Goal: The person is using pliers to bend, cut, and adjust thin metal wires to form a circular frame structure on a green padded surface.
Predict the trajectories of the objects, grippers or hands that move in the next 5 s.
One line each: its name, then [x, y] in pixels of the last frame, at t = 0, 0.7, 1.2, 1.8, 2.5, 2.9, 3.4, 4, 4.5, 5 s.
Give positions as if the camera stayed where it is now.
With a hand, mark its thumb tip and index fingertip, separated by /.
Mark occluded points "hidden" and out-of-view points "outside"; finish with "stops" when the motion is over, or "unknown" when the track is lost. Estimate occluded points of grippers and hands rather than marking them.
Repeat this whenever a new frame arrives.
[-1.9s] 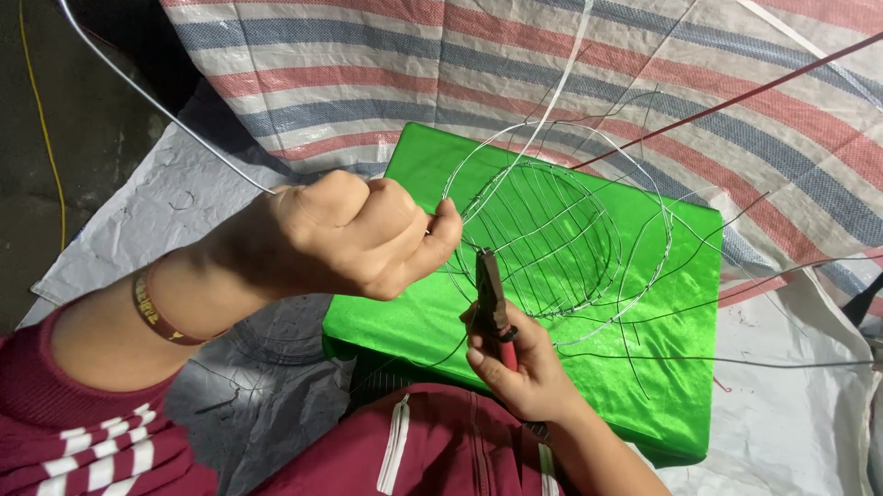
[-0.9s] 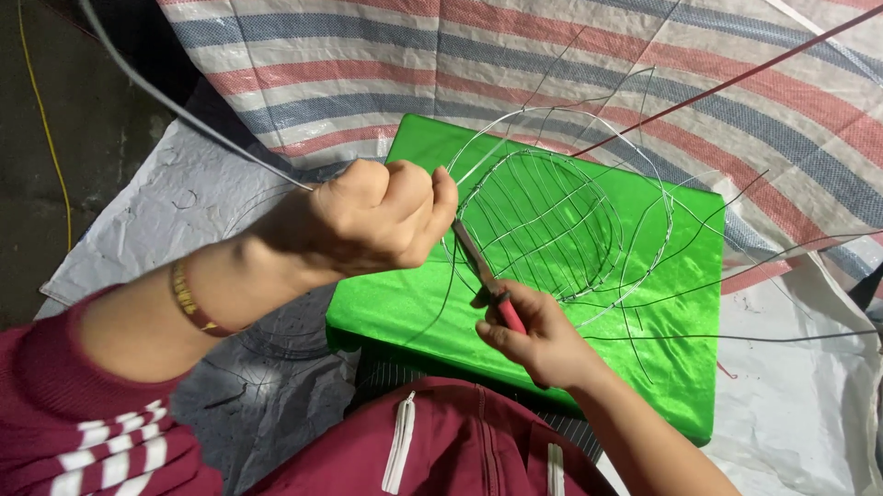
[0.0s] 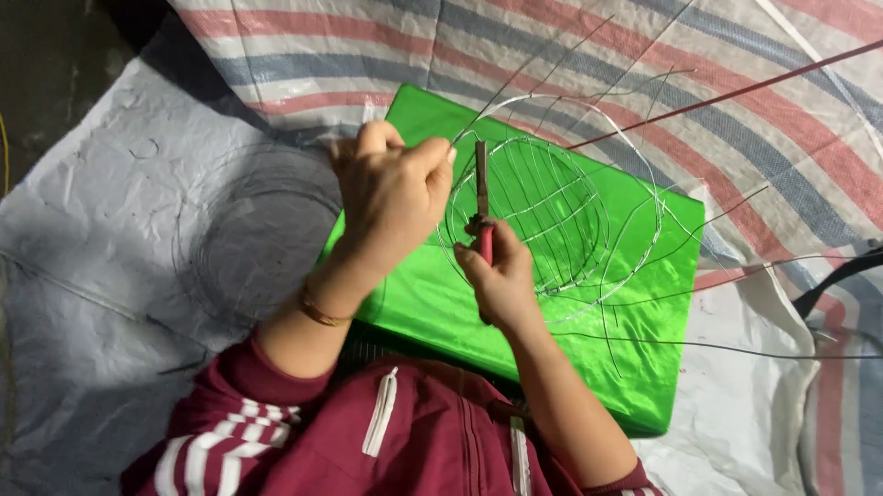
red-handled pliers: [483, 223] [485, 216] [501, 227] [481, 293] [490, 303] [489, 302] [483, 307] [477, 314] [457, 323] [464, 327]
long silver wire strand: [324, 186] [286, 177] [323, 177] [337, 305] [399, 368] [397, 378] [384, 385] [322, 323] [273, 273] [326, 354]
left hand: [447, 149]/[442, 163] [480, 114]/[475, 118] [472, 137]/[464, 155] [449, 236]/[462, 244] [466, 288]/[475, 271] [451, 282]/[453, 267] [442, 299]/[451, 273] [429, 252]/[416, 251] [418, 237]/[419, 221] [417, 233]/[425, 223]
right hand: [454, 251]/[464, 230] [470, 241]/[481, 215] [478, 250]/[509, 226] [444, 301]/[472, 279] [471, 304]/[483, 290] [483, 309]/[495, 288] [482, 303]/[491, 285] [471, 341]/[471, 300] [465, 349]/[478, 322] [468, 348]/[489, 321]

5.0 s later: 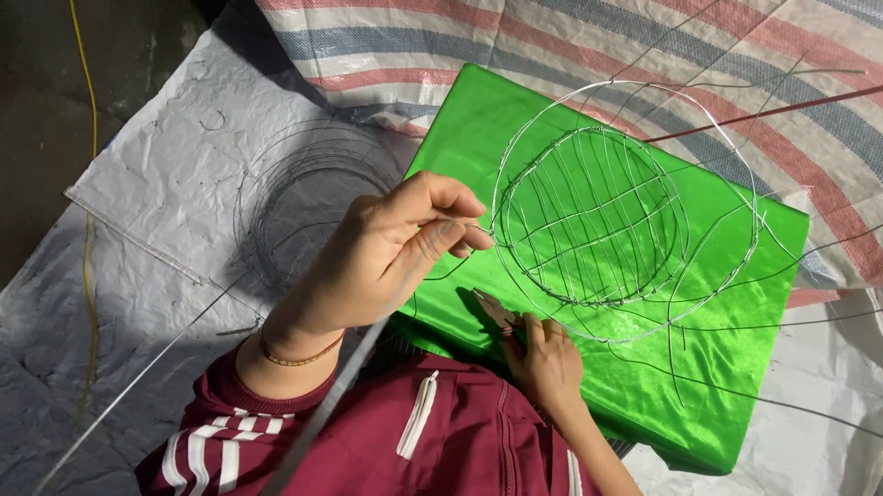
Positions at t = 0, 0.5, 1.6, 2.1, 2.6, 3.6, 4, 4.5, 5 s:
red-handled pliers: [504, 320] [508, 320] [507, 305] [507, 305] [507, 305] [507, 305] [507, 305] [521, 320] [518, 322]
long silver wire strand: [362, 351] [373, 47] [553, 150] [492, 305] [546, 98] [512, 105] [469, 112] [456, 101] [452, 99]
left hand: [467, 228]/[476, 217] [470, 172]/[478, 169] [511, 218]/[504, 227] [505, 299]/[512, 302] [487, 260]/[503, 248] [501, 242]/[498, 226] [479, 220]/[475, 212] [470, 231]/[469, 215] [464, 241]/[469, 230]
right hand: [505, 339]/[529, 314] [510, 348]/[539, 309] [524, 277]/[525, 236] [526, 356]/[497, 349] [541, 342]/[555, 303] [511, 277]/[503, 274] [508, 258]/[492, 258] [534, 370]/[541, 352] [530, 362]/[542, 340]

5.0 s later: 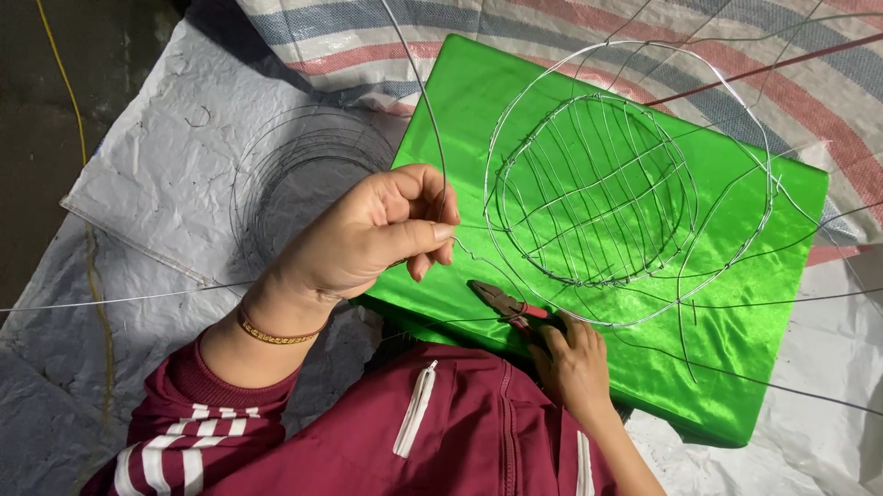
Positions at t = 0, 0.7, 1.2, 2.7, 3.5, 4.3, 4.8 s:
red-handled pliers: [516, 311] [535, 345] [570, 341] [551, 330] [558, 329] [523, 351] [512, 374]
long silver wire strand: [419, 83] [411, 80] [442, 81] [457, 78] [429, 81] [474, 81] [430, 137]
left hand: [444, 236]/[450, 224] [437, 238]/[440, 223] [454, 249]/[457, 236] [467, 280]/[470, 267] [469, 277]/[473, 267] [476, 270]/[484, 252] [476, 300]/[484, 281]
right hand: [534, 348]/[545, 325] [551, 380]/[549, 369] [566, 387]/[580, 366] [551, 363]/[571, 337] [555, 343]/[577, 331] [520, 371]/[515, 326] [511, 395]/[490, 358]

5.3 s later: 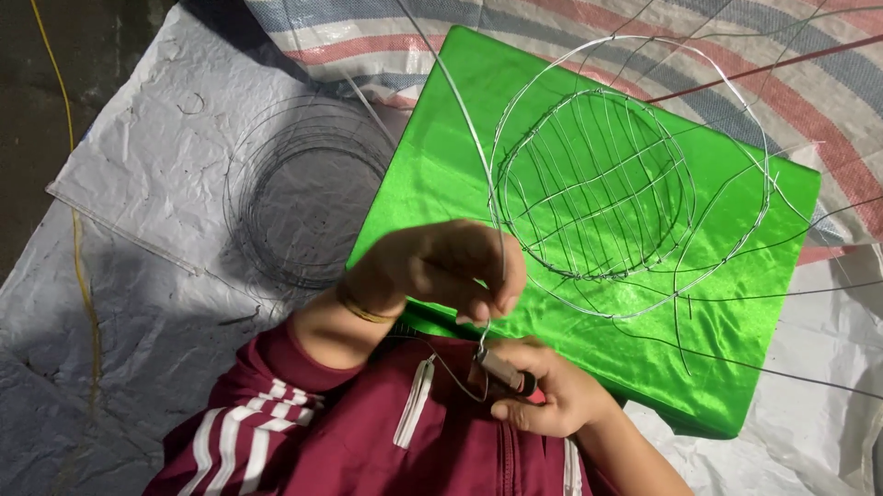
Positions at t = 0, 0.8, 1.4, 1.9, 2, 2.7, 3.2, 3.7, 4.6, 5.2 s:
red-handled pliers: [513, 376] [539, 341] [509, 314] [515, 302] [522, 305] [587, 285] [586, 292] [567, 319] [589, 301] [578, 266]
long silver wire strand: [462, 110] [370, 376] [454, 405] [410, 395] [370, 391] [349, 374] [395, 398] [311, 223] [471, 120] [476, 136]
left hand: [483, 318]/[492, 298] [476, 296]/[450, 285] [501, 278]/[497, 292] [486, 263]/[485, 263] [480, 278]/[466, 275] [483, 258]/[470, 249] [472, 298]/[491, 276] [470, 330]/[475, 337] [496, 329]/[493, 342] [530, 338]/[521, 335]
right hand: [497, 415]/[485, 393] [553, 369]/[563, 310] [490, 350]/[498, 306] [502, 346]/[500, 300] [513, 350]/[509, 307] [516, 347]/[527, 287] [524, 383]/[517, 309] [534, 404]/[525, 360] [558, 385]/[539, 317] [517, 335]/[528, 284]

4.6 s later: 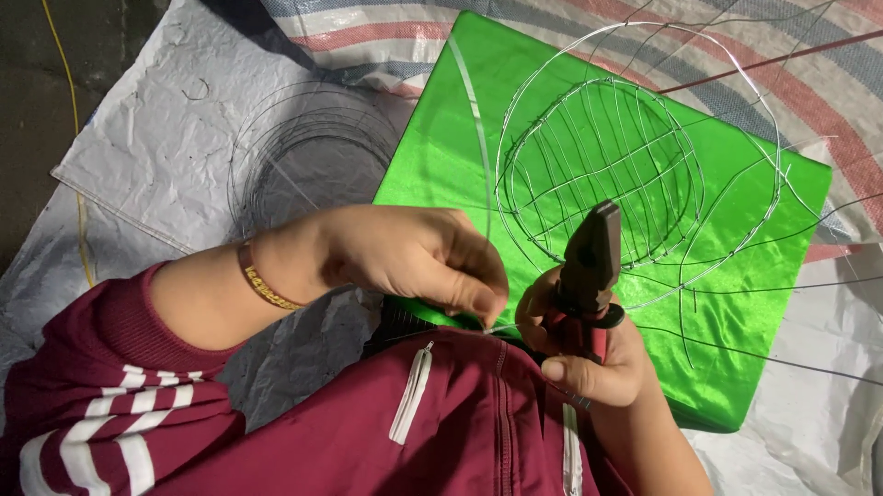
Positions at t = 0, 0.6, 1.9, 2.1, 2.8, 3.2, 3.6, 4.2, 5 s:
red-handled pliers: [588, 292] [579, 258] [375, 317] [471, 330] [672, 329] [665, 329] [691, 338] stops
long silver wire strand: [473, 103] [478, 121] [238, 269] [212, 285] [396, 79] [470, 22] [593, 345] [680, 471] [797, 219]
left hand: [495, 316]/[491, 329] [528, 326]/[519, 323] unknown
right hand: [555, 375]/[537, 307] [514, 325]/[527, 275] [397, 346]/[393, 314] [475, 364]/[479, 321] [653, 360]/[694, 337] [651, 367]/[692, 333] outside/[839, 417] outside outside

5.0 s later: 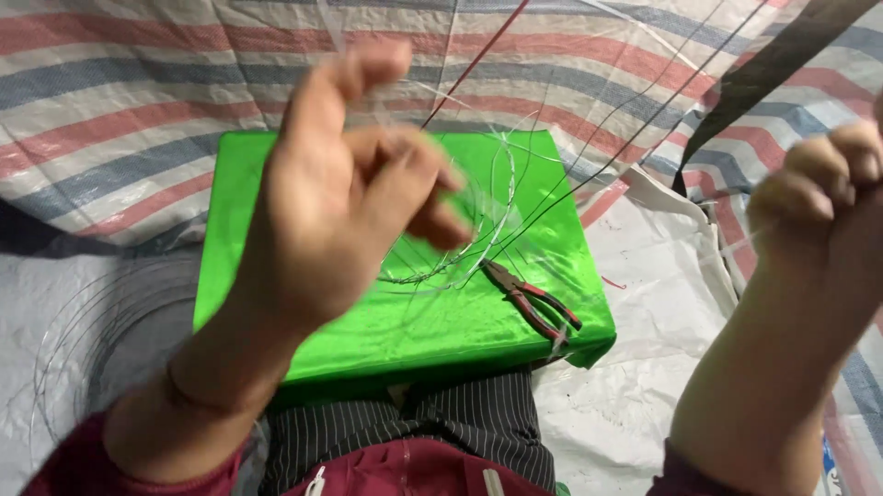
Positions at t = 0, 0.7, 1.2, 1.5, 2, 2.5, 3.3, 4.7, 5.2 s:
long silver wire strand: [469, 193] [699, 83] [839, 47] [736, 125] [415, 241] [405, 234] [385, 282] [434, 267] [434, 279]
left hand: [432, 161]/[404, 65] [662, 21]/[653, 39] outside/[741, 1] [650, 63]/[650, 62] [309, 200]/[310, 203] [282, 164]/[286, 178] [271, 234]/[268, 235] [384, 263]/[381, 255] [385, 280]/[383, 271]
right hand: outside/[873, 166] [813, 42]/[812, 21] [837, 22]/[831, 18] [792, 42]/[787, 17] [589, 122]/[594, 100] [542, 120]/[543, 109] [505, 164]/[510, 152] [502, 183]/[505, 168] [499, 192]/[503, 176]

